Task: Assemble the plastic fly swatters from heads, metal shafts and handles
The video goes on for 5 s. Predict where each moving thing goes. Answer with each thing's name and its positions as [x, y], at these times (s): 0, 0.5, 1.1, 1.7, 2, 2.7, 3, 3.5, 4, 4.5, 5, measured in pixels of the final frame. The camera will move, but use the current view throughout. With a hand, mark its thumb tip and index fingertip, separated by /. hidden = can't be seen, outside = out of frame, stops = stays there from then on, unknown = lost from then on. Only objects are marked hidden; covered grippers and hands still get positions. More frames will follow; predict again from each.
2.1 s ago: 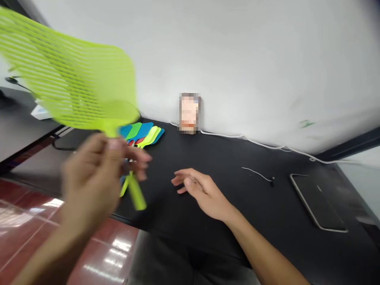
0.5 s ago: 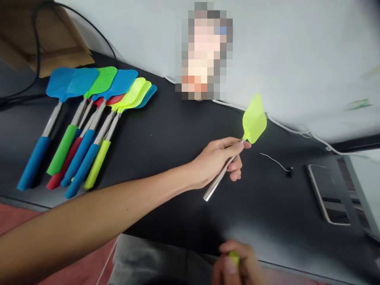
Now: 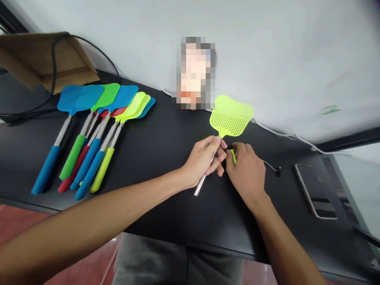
lime green swatter head: [231, 116] [258, 136] [317, 127] [242, 144] [239, 145] stops
metal swatter shaft: [207, 169] [216, 187] [222, 188] [195, 155] [184, 169] [201, 170] [201, 170] [203, 150] [194, 131] [198, 131] [202, 130]
lime green swatter handle: [233, 157] [215, 168] [215, 168] [215, 168] [215, 168] [217, 168] [223, 165] [226, 157] [220, 169] [232, 164] [236, 168]
left hand: [222, 138]/[226, 148] [240, 157]/[235, 169] [247, 170]/[238, 183] [213, 139]/[211, 137] [203, 143]/[201, 141] [207, 146]/[200, 148] [208, 148]/[198, 152] [213, 142]/[209, 145] [194, 95]/[199, 111] [196, 106]/[196, 114] [203, 110]/[198, 117]
right hand: [231, 152]/[232, 148] [243, 152]/[240, 158] [307, 138]/[296, 143] [243, 152]/[246, 141] [225, 160]/[228, 144] [214, 171]/[213, 162] [223, 166]/[223, 169] [230, 161]/[226, 161] [220, 173]/[209, 158] [227, 167]/[219, 158] [229, 165]/[222, 157]

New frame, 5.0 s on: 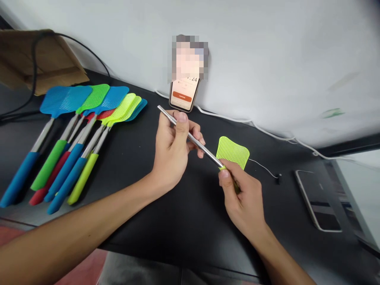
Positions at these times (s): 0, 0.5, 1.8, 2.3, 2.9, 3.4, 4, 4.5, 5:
metal swatter shaft: [190, 136] [192, 136] [193, 137] [204, 136] [208, 147] [212, 151] [230, 179] [246, 170] [237, 174]
lime green swatter handle: [230, 177] [235, 180] [235, 179] [239, 173] [235, 178] [228, 185] [181, 209] [182, 201] [182, 209]
left hand: [191, 114]/[187, 121] [190, 113]/[186, 122] [193, 117]/[188, 124] [213, 129]/[207, 136] [228, 151]/[218, 155] [232, 160]/[221, 163] [238, 177]/[220, 197] [243, 171]/[218, 191] [237, 173]/[217, 193]
right hand: [223, 173]/[215, 164] [225, 173]/[217, 163] [225, 174]/[219, 168] [229, 169]/[232, 164] [226, 173]/[226, 173] [224, 174]/[219, 182] [247, 161]/[234, 168] [279, 152]/[271, 159] [260, 155]/[251, 165]

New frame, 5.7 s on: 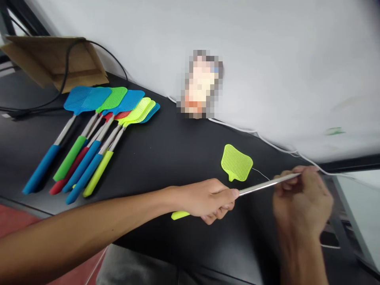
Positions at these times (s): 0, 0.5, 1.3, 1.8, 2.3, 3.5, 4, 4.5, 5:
lime green swatter head: [236, 162] [230, 161] [232, 157] [228, 148] [262, 139] [265, 140] [259, 146] [272, 149] [266, 158]
metal swatter shaft: [264, 185] [213, 151] [218, 160] [215, 156] [214, 162] [219, 174] [218, 178] [228, 177] [224, 181]
lime green swatter handle: [187, 212] [191, 191] [192, 193] [193, 190] [191, 196] [183, 202] [181, 205] [195, 202] [179, 221]
left hand: [248, 191]/[222, 206] [219, 144]/[222, 157] [226, 157]/[230, 157] [223, 154]/[226, 153] [228, 153]/[232, 152] [239, 168]/[236, 181] [237, 167]/[228, 163] [239, 173]/[238, 187] [233, 183]/[221, 199]
right hand: [298, 168]/[296, 177] [235, 166]/[235, 152] [228, 171]/[250, 155] [219, 157]/[239, 152] [257, 146]/[251, 163] [255, 152]/[247, 171] [244, 158]/[243, 173] [253, 158]/[254, 173] [247, 164]/[245, 184]

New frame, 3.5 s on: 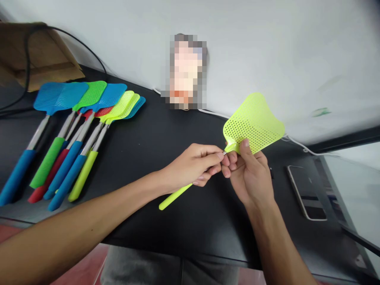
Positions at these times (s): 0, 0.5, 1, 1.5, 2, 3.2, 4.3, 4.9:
lime green swatter head: [254, 125] [248, 132] [261, 133] [256, 143] [184, 95] [251, 141] [256, 141] [256, 141]
metal swatter shaft: [211, 164] [210, 168] [220, 166] [217, 170] [208, 150] [260, 168] [265, 169] [265, 169]
lime green swatter handle: [176, 196] [174, 198] [188, 194] [173, 214] [220, 177] [270, 195] [274, 200] [274, 200]
lime green swatter head: [119, 106] [119, 106] [119, 106] [119, 106] [119, 106] [119, 106] [119, 106] [176, 86]
metal swatter shaft: [100, 138] [100, 138] [100, 138] [100, 138] [100, 138] [100, 138] [100, 138] [167, 126]
lime green swatter handle: [84, 176] [84, 176] [84, 176] [84, 176] [84, 176] [84, 176] [98, 168] [161, 162]
left hand: [229, 156]/[227, 169] [227, 155]/[219, 152] [230, 160]/[230, 174] [225, 171]/[214, 188] [215, 138]/[213, 147] [210, 152]/[217, 155] [104, 172]/[87, 182] unknown
right hand: [244, 138]/[238, 158] [234, 145]/[234, 161] [244, 144]/[245, 160] [238, 151]/[237, 171] [207, 162]/[203, 151] [262, 179]/[265, 183] [208, 146]/[204, 153] [209, 144]/[206, 152]

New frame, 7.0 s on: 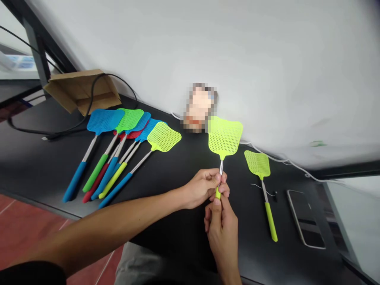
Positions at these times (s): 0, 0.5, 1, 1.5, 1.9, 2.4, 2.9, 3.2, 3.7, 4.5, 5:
lime green swatter head: [225, 136] [226, 144] [214, 142] [220, 140] [209, 135] [225, 136] [223, 141] [231, 151] [237, 156] [241, 165] [247, 163]
metal swatter shaft: [221, 170] [222, 179] [221, 182] [221, 183] [219, 183] [201, 181] [198, 183] [198, 190] [203, 198] [203, 199] [206, 202]
lime green swatter handle: [218, 196] [221, 211] [227, 220] [221, 218] [224, 222] [238, 195] [222, 169] [240, 185] stops
left hand: [227, 175]/[223, 183] [229, 181]/[227, 191] [228, 178]/[230, 181] [230, 177]/[228, 183] [225, 166]/[223, 173] [219, 159]/[219, 160] [217, 160]/[216, 164] [224, 170]/[221, 175] [229, 178]/[226, 186] [230, 181]/[227, 190] [231, 184]/[230, 194]
right hand: [215, 200]/[209, 192] [215, 210]/[215, 206] [229, 208]/[215, 210] [224, 210]/[212, 214] [219, 217]/[221, 209] [235, 190]/[235, 182] [225, 169]/[225, 164] [231, 168]/[227, 169] [251, 167]/[240, 171] [244, 167]/[235, 173] [256, 167]/[240, 160]

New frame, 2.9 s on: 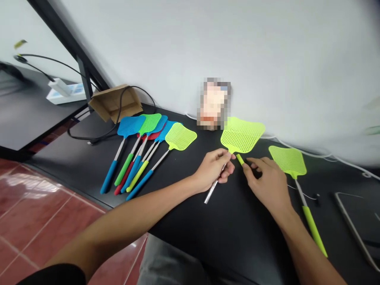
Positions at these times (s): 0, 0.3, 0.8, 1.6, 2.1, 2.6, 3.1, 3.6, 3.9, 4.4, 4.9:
lime green swatter head: [242, 135] [256, 146] [269, 150] [271, 160] [277, 156] [317, 150] [244, 160] stops
metal swatter shaft: [217, 180] [220, 188] [232, 197] [229, 197] [231, 198] [232, 192] [210, 168] [218, 175] [223, 176] [231, 179] [220, 179]
lime green swatter handle: [242, 162] [264, 174] [264, 174] [264, 174] [264, 174] [264, 174] [264, 174] [246, 177] [248, 172] [262, 159] [255, 166]
left hand: [236, 153]/[235, 158] [245, 163]/[242, 171] [252, 172]/[248, 182] [253, 176]/[250, 186] [254, 179]/[253, 189] [247, 169]/[249, 178] [220, 145]/[214, 149] [221, 151]/[214, 156] [224, 155]/[213, 163] [234, 167]/[215, 168] [224, 166]/[216, 170]
right hand: [246, 165]/[246, 160] [254, 162]/[248, 164] [278, 158]/[264, 164] [268, 159]/[258, 167] [284, 157]/[264, 152] [321, 152]/[309, 149] [264, 163]/[277, 149] [230, 177]/[239, 180] [235, 176]/[237, 184] [247, 167]/[252, 178] [243, 166]/[249, 173]

